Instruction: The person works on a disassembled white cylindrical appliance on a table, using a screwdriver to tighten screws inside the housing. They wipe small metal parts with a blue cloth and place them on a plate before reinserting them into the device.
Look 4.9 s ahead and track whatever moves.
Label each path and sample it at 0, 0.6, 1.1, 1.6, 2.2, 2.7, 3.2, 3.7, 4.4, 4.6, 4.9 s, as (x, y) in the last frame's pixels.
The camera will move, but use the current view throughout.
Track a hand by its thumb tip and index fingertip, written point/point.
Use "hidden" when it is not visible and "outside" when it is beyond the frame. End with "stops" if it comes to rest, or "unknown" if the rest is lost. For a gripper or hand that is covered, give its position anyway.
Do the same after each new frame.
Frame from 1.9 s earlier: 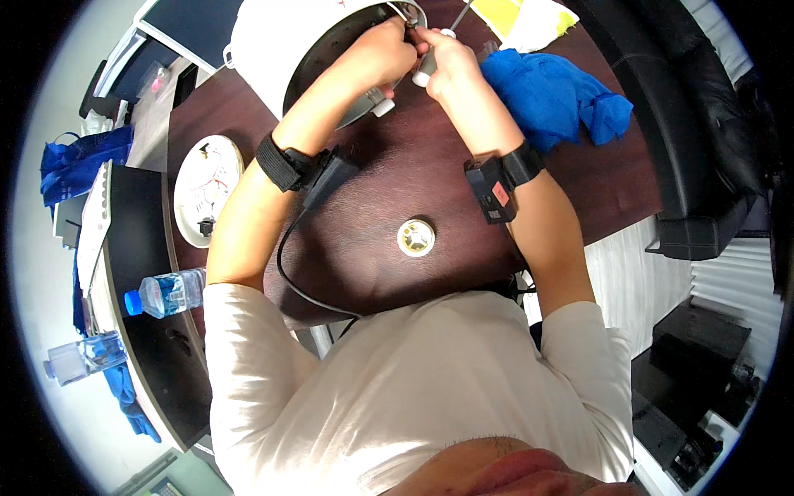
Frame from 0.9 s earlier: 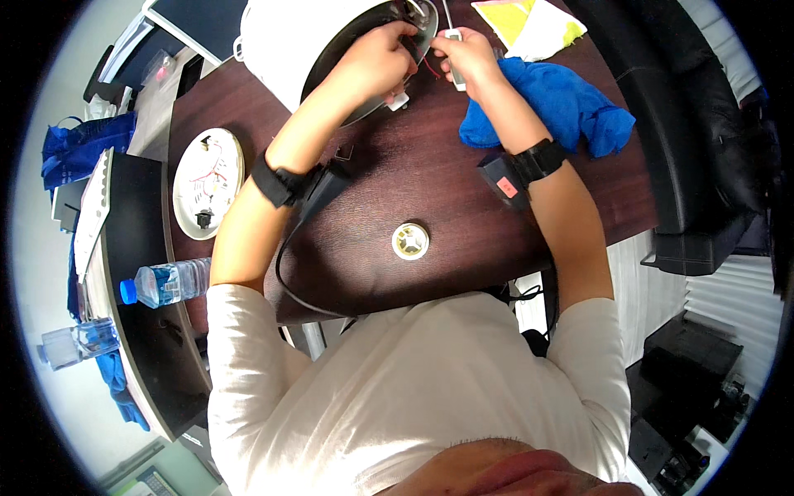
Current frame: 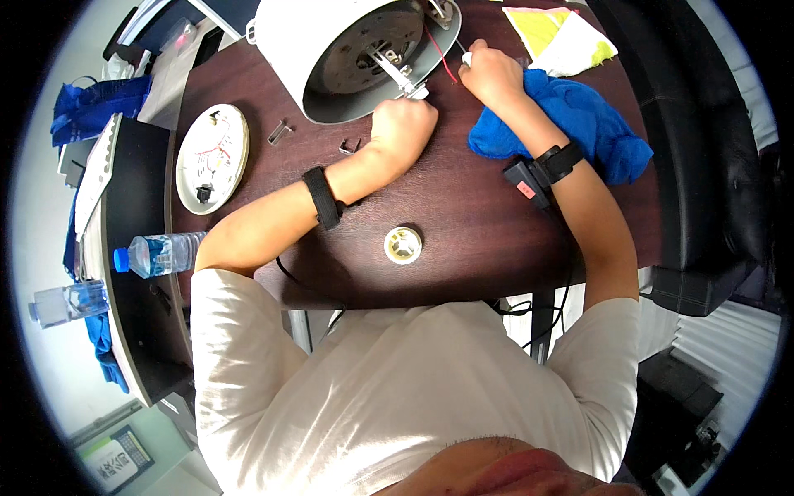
screwdriver with grey and white handle: (469, 58) (465, 62) (477, 84) stops
left hand: (416, 114)/(415, 118) (438, 114)/(436, 110) (450, 72)/(456, 83) (451, 58)/(433, 19) (464, 59)/(445, 22) (474, 34)/(445, 17) (473, 37)/(445, 17) (465, 56)/(442, 17) stops
right hand: (463, 66)/(476, 53) (460, 67)/(471, 51) (462, 82)/(465, 72) (453, 40)/(456, 34) (460, 33)/(457, 25) (459, 24)/(467, 13) (460, 25)/(468, 26) stops

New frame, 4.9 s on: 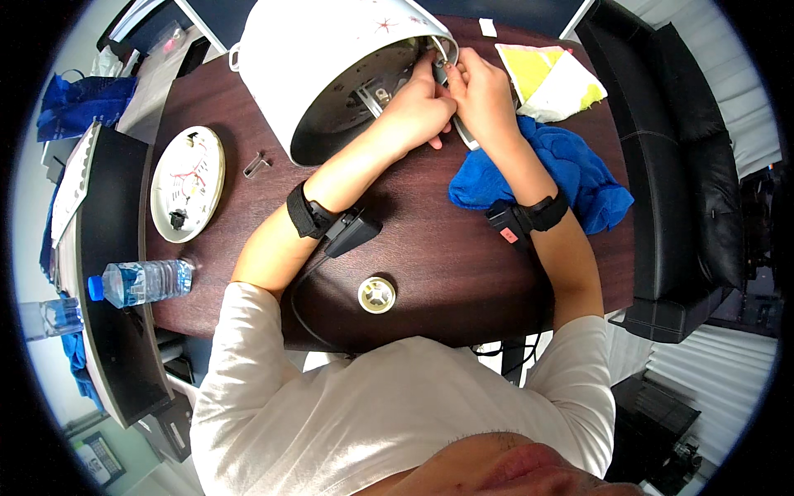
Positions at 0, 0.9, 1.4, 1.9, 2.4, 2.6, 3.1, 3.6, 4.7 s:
screwdriver with grey and white handle: (463, 130) (463, 130) (463, 130) (463, 130) (464, 120) (465, 115) (503, 133) (520, 139) (507, 135)
left hand: (452, 104)/(430, 54) (449, 100)/(433, 55) (451, 96)/(438, 60) (448, 99)/(438, 60) (444, 100)/(439, 52) (443, 102)/(436, 54) (444, 103)/(442, 54) (434, 107)/(429, 52) (433, 110)/(426, 51)
right hand: (448, 66)/(455, 63) (447, 67)/(455, 65) (448, 67)/(458, 65) (447, 69)/(456, 64) (457, 140)/(481, 120) (460, 125)/(483, 119) (510, 154)/(519, 148) (520, 163)/(531, 146) (508, 158)/(518, 142)

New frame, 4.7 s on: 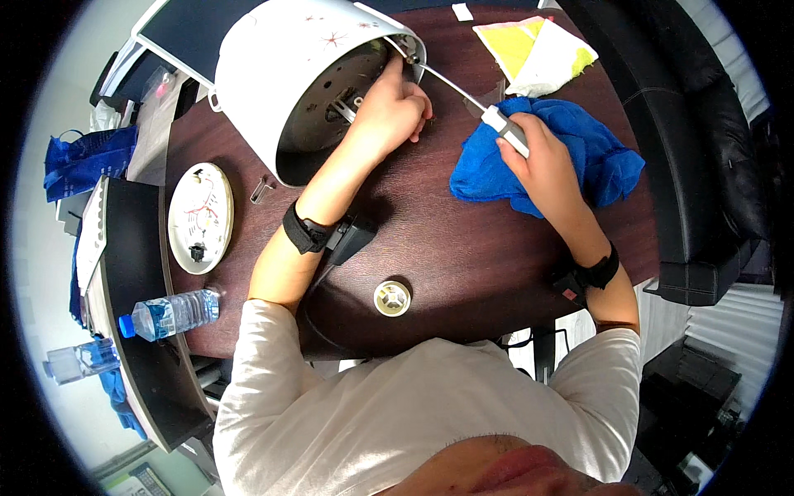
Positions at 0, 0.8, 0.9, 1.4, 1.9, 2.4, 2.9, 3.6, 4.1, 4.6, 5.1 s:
screwdriver with grey and white handle: (494, 118) (479, 133) (482, 132) (490, 126) (493, 121) (493, 121) (474, 134) (497, 116) (472, 135) (473, 136) (475, 125)
right hand: (504, 141)/(512, 123) (487, 151)/(475, 158) (487, 152)/(480, 156) (495, 152)/(506, 129) (500, 148)/(510, 123) (496, 143)/(506, 122) (488, 149)/(469, 155) (502, 135)/(503, 117) (491, 142)/(463, 160) (468, 158)/(490, 151) (497, 129)/(480, 143)

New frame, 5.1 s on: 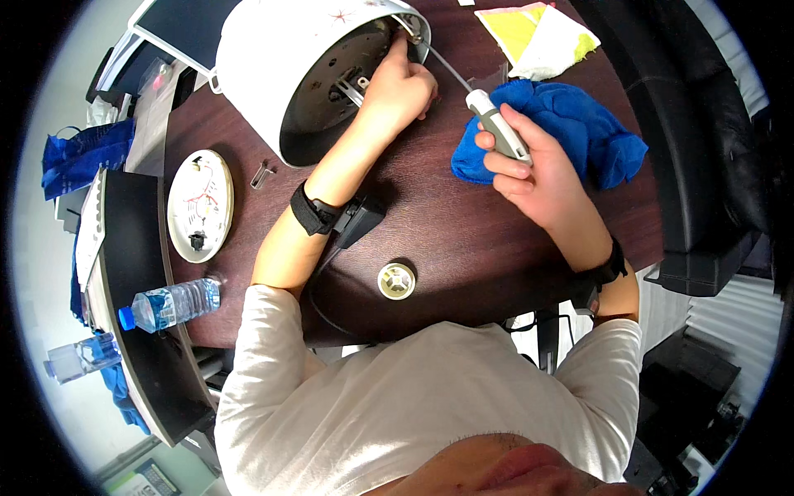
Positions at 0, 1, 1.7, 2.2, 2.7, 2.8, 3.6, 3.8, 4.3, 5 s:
screwdriver with grey and white handle: (480, 103) (491, 107) (499, 95) (496, 85) (496, 84) (495, 84) (494, 80) (491, 81) (476, 88) (500, 86)
white cylindrical appliance housing: (318, 67) (334, 73) (334, 70) (335, 69) (334, 71) (334, 72) (335, 70) (334, 71) (328, 73) (324, 71)
left hand: (429, 80)/(402, 31) (458, 59)/(419, 30) (459, 54)/(414, 26) (451, 48)/(414, 25) (443, 53)/(410, 25) (442, 54)/(409, 25) (448, 58)/(423, 28) (447, 57)/(419, 26) (436, 67)/(405, 25) (446, 50)/(407, 22)
right hand: (501, 109)/(484, 123) (493, 141)/(507, 113) (505, 120)/(509, 103) (505, 114)/(517, 88) (505, 113)/(516, 89) (506, 114)/(517, 89) (505, 112)/(515, 85) (503, 113)/(510, 84) (484, 118)/(491, 94) (515, 95)/(515, 100)

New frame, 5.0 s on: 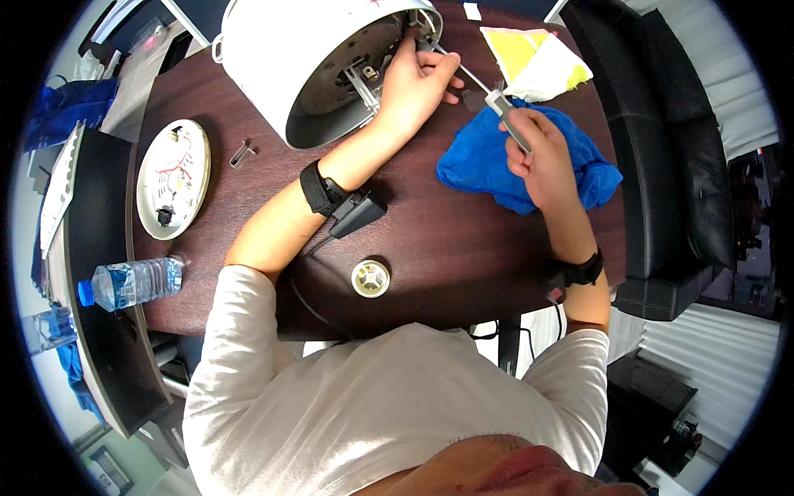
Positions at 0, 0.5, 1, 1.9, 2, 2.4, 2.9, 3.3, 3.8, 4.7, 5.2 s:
screwdriver with grey and white handle: (498, 102) (492, 104) (509, 93) (495, 92) (493, 92) (497, 92) (494, 95) (496, 93) (495, 95) (469, 122) (471, 124)
white cylindrical appliance housing: (328, 57) (329, 55) (327, 58) (328, 59) (329, 58) (329, 59) (328, 60) (328, 60) (324, 61) (314, 58) (312, 60)
left hand: (452, 59)/(419, 25) (455, 56)/(418, 24) (445, 58)/(419, 28) (444, 60)/(422, 27) (444, 61)/(420, 26) (444, 62)/(418, 28) (441, 63)/(416, 26) (439, 65)/(414, 27) (430, 63)/(414, 27) (417, 79)/(406, 33) (418, 79)/(403, 34)
right hand: (511, 113)/(508, 117) (513, 113)/(499, 121) (514, 117)/(528, 100) (505, 118)/(515, 99) (504, 118)/(514, 99) (505, 118)/(518, 102) (504, 120)/(515, 103) (505, 117)/(518, 100) (499, 122)/(515, 104) (469, 134)/(461, 140) (470, 137)/(467, 144)

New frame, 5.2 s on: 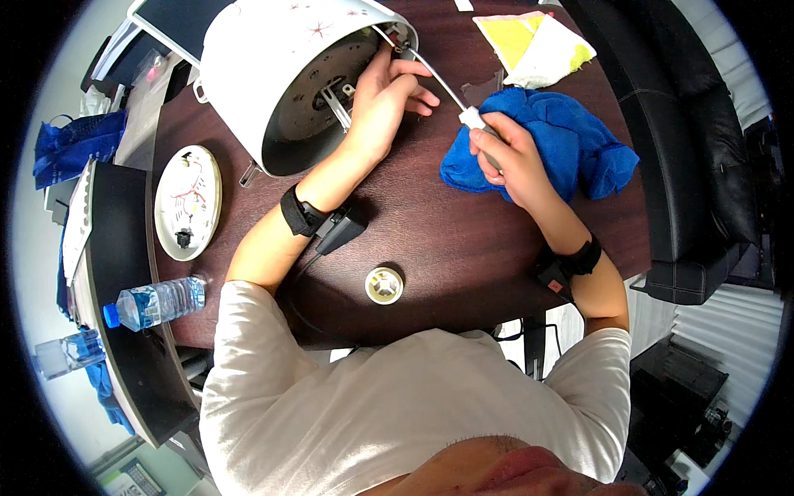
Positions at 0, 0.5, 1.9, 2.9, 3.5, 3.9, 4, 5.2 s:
screwdriver with grey and white handle: (471, 119) (473, 117) (481, 98) (483, 112) (470, 122) (489, 106) (492, 103) (488, 116)
left hand: (411, 80)/(391, 36) (432, 65)/(393, 34) (413, 74)/(380, 34) (408, 93)/(391, 41) stops
right hand: (472, 133)/(470, 140) (473, 130)/(463, 133) (481, 113)/(490, 91) (481, 129)/(495, 115) (477, 123)/(468, 136) (486, 122)/(502, 111) (489, 120)/(504, 109) (485, 129)/(497, 126)

